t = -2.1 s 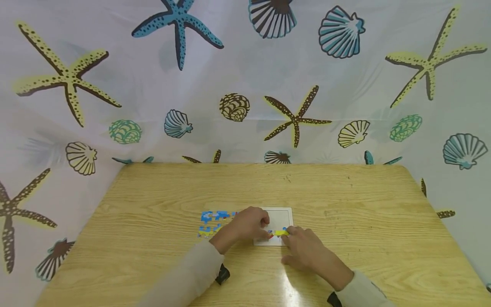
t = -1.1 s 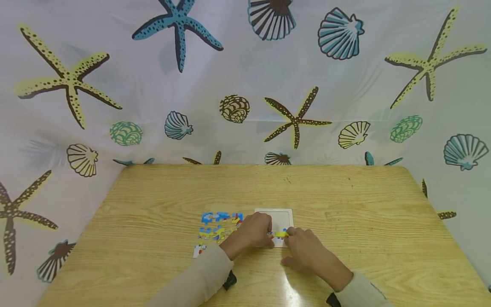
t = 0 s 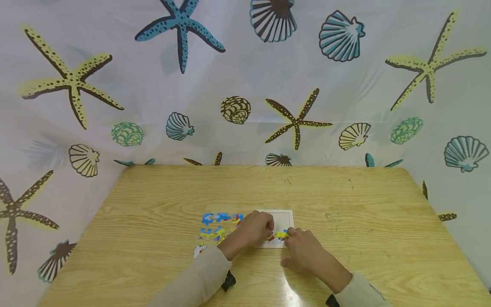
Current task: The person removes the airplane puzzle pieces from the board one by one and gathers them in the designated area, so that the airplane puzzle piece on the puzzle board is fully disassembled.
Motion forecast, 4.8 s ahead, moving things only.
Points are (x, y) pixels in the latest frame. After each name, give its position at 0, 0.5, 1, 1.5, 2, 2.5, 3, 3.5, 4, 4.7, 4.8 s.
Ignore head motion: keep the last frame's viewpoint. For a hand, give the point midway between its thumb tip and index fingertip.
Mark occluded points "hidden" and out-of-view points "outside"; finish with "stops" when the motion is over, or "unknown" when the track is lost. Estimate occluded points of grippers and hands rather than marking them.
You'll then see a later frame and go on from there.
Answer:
white puzzle piece with red and yellow print: (274, 238) (275, 237) (265, 233) (245, 234) (231, 243) (219, 248) stops
left hand: (256, 224) (254, 223) (246, 219) (229, 220) (217, 226) (207, 229) (206, 232) (206, 234) (206, 233) (216, 226) (219, 225)

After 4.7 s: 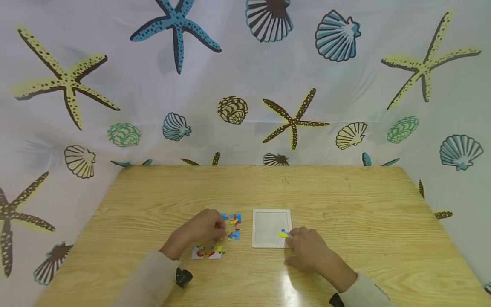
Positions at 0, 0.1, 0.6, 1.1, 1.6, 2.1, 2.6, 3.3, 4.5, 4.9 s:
white corner puzzle piece with yellow and blue print: (283, 236) (283, 236) (283, 236) (283, 236) (284, 236) (284, 237) (284, 237) (283, 237) (255, 239) (240, 247)
left hand: (214, 226) (216, 225) (235, 222) (257, 224) (265, 229) (266, 230) (267, 227) (266, 221) (241, 222) (228, 228)

